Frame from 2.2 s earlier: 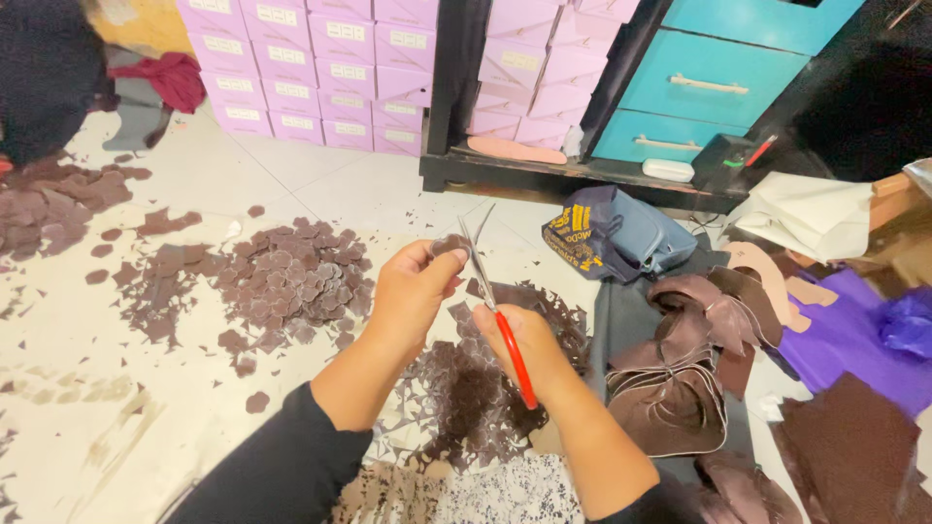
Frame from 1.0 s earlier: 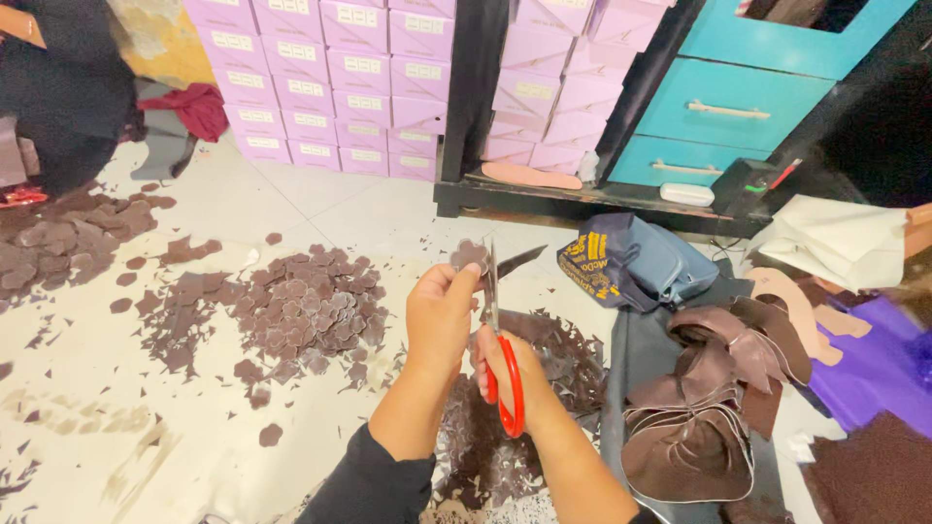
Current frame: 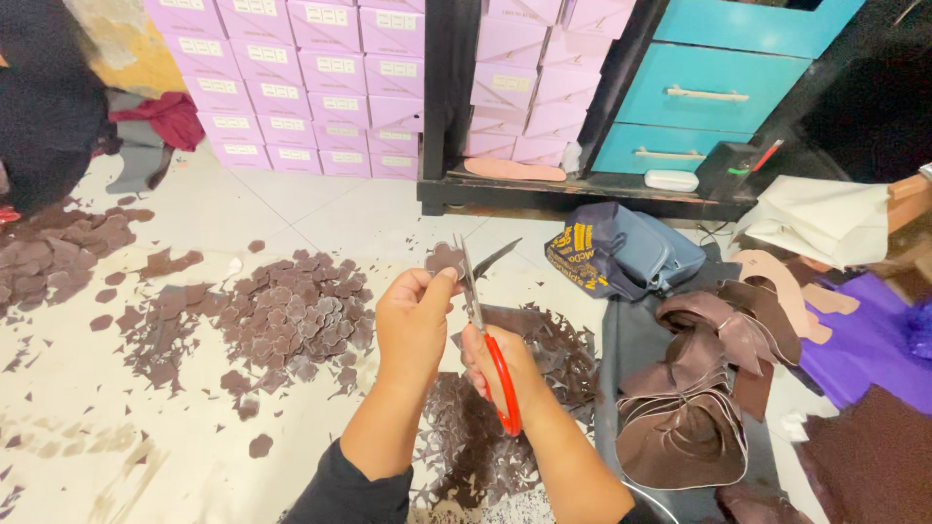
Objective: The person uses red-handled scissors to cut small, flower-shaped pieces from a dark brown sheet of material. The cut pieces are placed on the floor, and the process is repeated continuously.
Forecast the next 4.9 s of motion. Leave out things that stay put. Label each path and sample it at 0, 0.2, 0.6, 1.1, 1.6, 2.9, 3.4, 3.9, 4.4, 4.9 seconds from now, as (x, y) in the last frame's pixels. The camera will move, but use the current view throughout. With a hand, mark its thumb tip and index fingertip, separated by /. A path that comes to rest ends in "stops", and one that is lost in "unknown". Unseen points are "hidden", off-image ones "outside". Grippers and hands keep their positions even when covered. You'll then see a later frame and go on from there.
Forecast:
red-handled scissors: (482, 329) (474, 348) (389, 377) (453, 289) (482, 306) (465, 303) (453, 301) (468, 304) (442, 314) (445, 311)
small brown flower cutout: (446, 262) (434, 279) (332, 305) (410, 222) (444, 242) (432, 244) (418, 244) (438, 251) (410, 262) (412, 260)
left hand: (455, 271)/(455, 288) (425, 293)/(426, 313) (342, 308)/(341, 327) (411, 231)/(413, 245) (444, 251)/(442, 256) (438, 249)/(433, 246) (421, 246)/(416, 246) (440, 254)/(432, 257) (410, 266)/(402, 271) (411, 262)/(406, 267)
right hand: (470, 326)/(475, 360) (462, 346)/(469, 381) (376, 370)/(394, 405) (441, 291)/(452, 325) (471, 307)/(477, 340) (454, 303)/(455, 333) (440, 304)/(447, 333) (456, 305)/(456, 333) (430, 316)/(434, 350) (432, 311)/(436, 345)

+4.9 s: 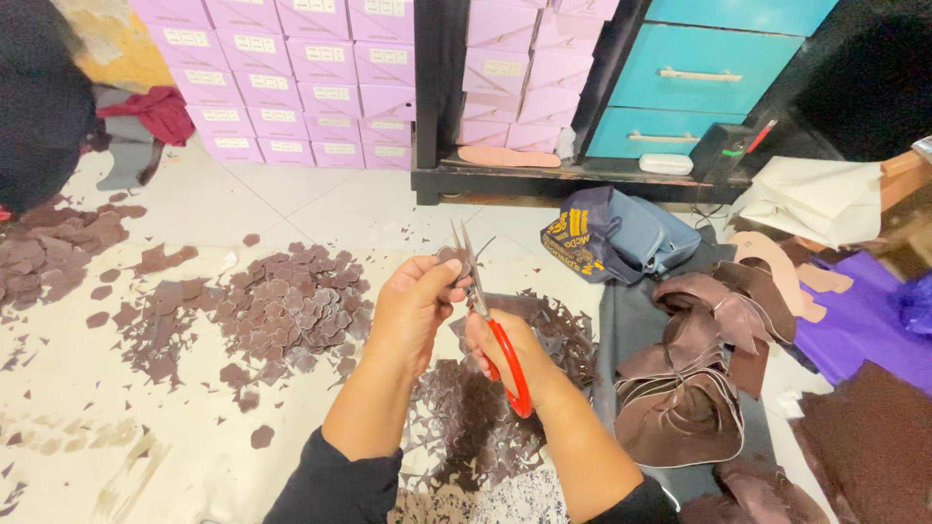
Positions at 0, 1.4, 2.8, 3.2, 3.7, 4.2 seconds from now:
red-handled scissors: (486, 314) (504, 332) (479, 324) (487, 324) (515, 317) (515, 311)
small brown flower cutout: (453, 262) (477, 286) (394, 314) (427, 327) hidden hidden
left hand: (452, 264)/(447, 269) (475, 280)/(473, 279) (386, 292)/(393, 296) (422, 311)/(425, 316) (304, 307)/(217, 305) (434, 321)/(439, 317)
right hand: (473, 315)/(476, 349) (490, 330)/(490, 361) (430, 346)/(453, 344) (463, 337)/(480, 344) (479, 332)/(504, 343) (469, 332)/(481, 321)

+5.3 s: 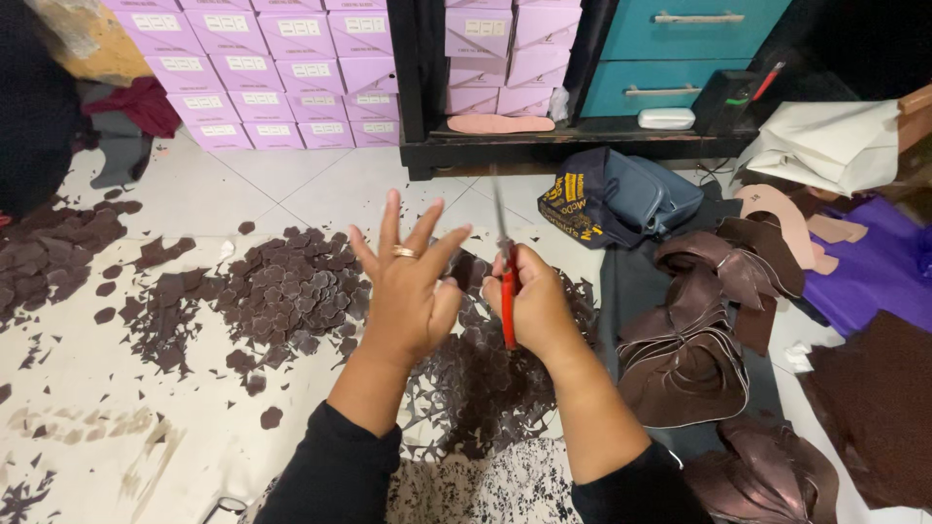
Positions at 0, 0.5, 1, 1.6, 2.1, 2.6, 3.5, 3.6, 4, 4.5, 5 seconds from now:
red-handled scissors: (507, 262) (524, 248) (480, 279) (469, 287) (470, 282) (475, 281) (475, 291) (475, 295) (477, 307) stops
brown strip with traced flowers: (470, 272) (481, 276) (431, 241) (431, 242) (429, 237) (432, 233) (426, 240) (423, 245) (412, 259) stops
left hand: (447, 285)/(465, 235) (476, 295)/(473, 292) (432, 236)/(441, 239) (429, 234)/(436, 244) (429, 230)/(436, 245) (432, 228)/(439, 242) (426, 235)/(431, 244) (424, 239)/(429, 247) (416, 251)/(422, 260) (413, 258)/(422, 261) (424, 261)/(426, 267)
right hand: (483, 282)/(495, 275) (496, 262)/(507, 255) (452, 296)/(465, 301) (456, 286)/(453, 315) (459, 281)/(455, 313) (464, 282)/(463, 313) (461, 293)/(473, 325) (460, 297)/(475, 331) (460, 313)/(482, 342) (454, 321)/(481, 345) (459, 316)/(470, 338)

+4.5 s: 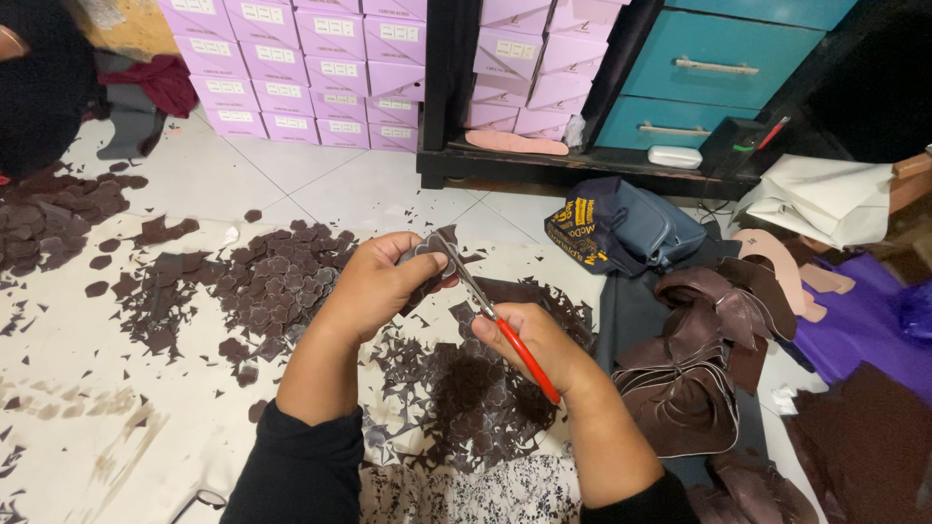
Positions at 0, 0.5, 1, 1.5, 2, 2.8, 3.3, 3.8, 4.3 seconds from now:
red-handled scissors: (494, 316) (495, 312) (494, 313) (505, 302) (512, 291) (510, 282) (504, 276) (510, 272) (557, 249)
brown strip with traced flowers: (434, 262) (439, 262) (443, 265) (465, 263) (476, 253) (476, 240) (478, 235) (478, 230) (495, 265)
left hand: (440, 258)/(448, 262) (450, 261)/(451, 268) (454, 266)/(457, 268) (471, 260)/(479, 267) (480, 247)/(491, 256) (481, 234)/(486, 238) (480, 228)/(486, 231) (484, 225)/(487, 228) (504, 276)/(492, 276)
right hand: (474, 323)/(495, 348) (479, 318)/(484, 341) (480, 318)/(483, 340) (497, 308)/(493, 332) (505, 291)/(502, 323) (498, 282)/(499, 313) (490, 274)/(494, 305) (498, 269)/(503, 305) (526, 260)/(519, 265)

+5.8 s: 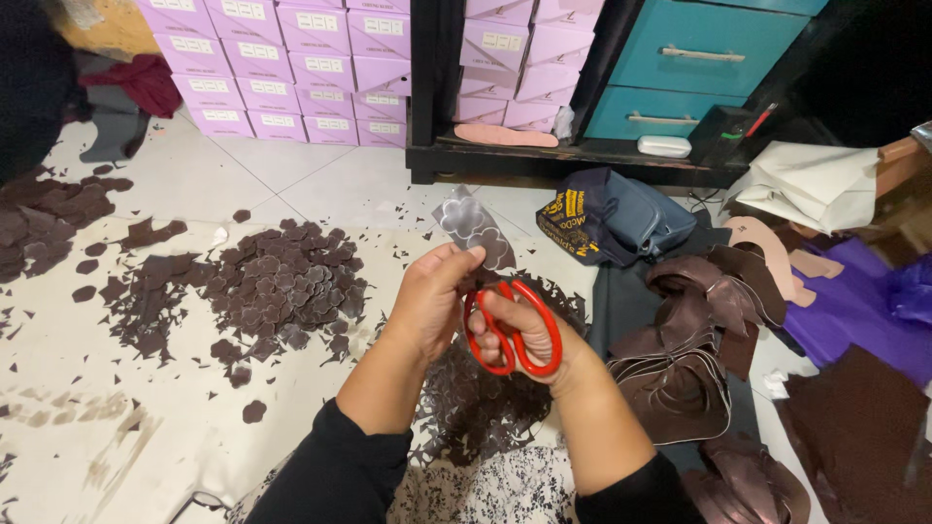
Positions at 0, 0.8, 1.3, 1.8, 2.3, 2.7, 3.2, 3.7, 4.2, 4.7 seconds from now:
red-handled scissors: (499, 306) (437, 283) (430, 256) (471, 265) (497, 262) (479, 278) (482, 280) (487, 285) stops
brown strip with traced flowers: (472, 230) (402, 200) (384, 191) (447, 211) (444, 195) (407, 213) (417, 220) (423, 225) stops
left hand: (475, 253)/(476, 267) (404, 221)/(421, 228) (385, 220)/(405, 219) (448, 233)/(451, 243) (451, 224)/(451, 237) (435, 223)/(437, 220) (442, 224)/(445, 222) (449, 230)/(461, 235) (453, 233)/(456, 231) (455, 234)/(455, 231)
right hand: (492, 291)/(486, 308) (476, 295)/(474, 274) (473, 298)/(478, 299) (513, 272)/(487, 282) (511, 282)/(480, 277) (502, 308)/(461, 271) (483, 290)/(466, 302) (488, 292)/(471, 314) (478, 293)/(467, 311) (478, 291)/(472, 321)

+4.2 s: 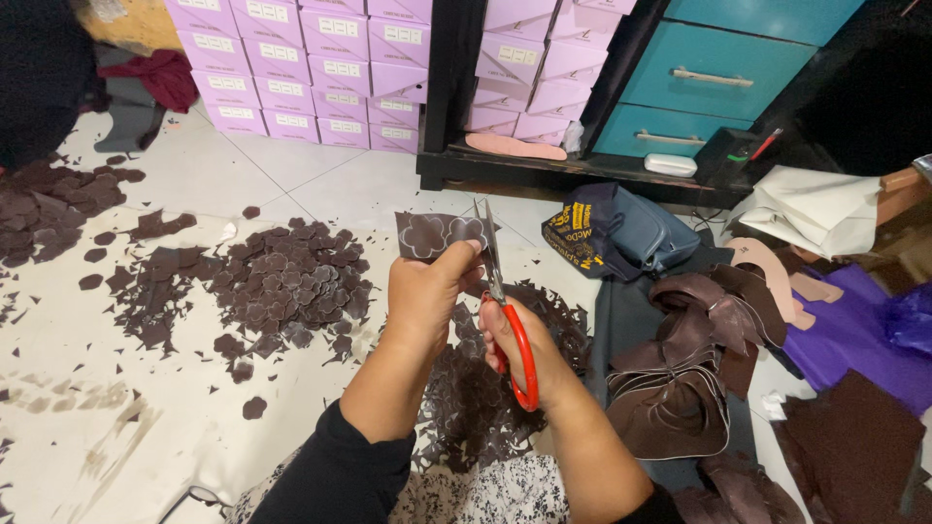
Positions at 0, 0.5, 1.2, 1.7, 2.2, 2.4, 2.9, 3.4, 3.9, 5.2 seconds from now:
brown strip with traced flowers: (443, 237) (443, 240) (445, 232) (445, 232) (434, 225) (428, 226) (425, 225) (430, 224) stops
left hand: (470, 244)/(472, 242) (472, 245)/(472, 243) (474, 240)/(480, 237) (476, 240)/(482, 249) (464, 242)/(468, 257) (456, 245)/(459, 260) (452, 247)/(459, 255) (457, 242)/(462, 247) (466, 240)/(472, 248) (466, 234)/(464, 252)
right hand: (492, 305)/(478, 322) (491, 303)/(482, 332) (492, 296)/(488, 330) (493, 295)/(485, 325) (489, 298)/(491, 332) (487, 305)/(497, 337) (480, 307)/(490, 336) (486, 300)/(489, 331) (490, 294)/(484, 324) (481, 288)/(481, 323)

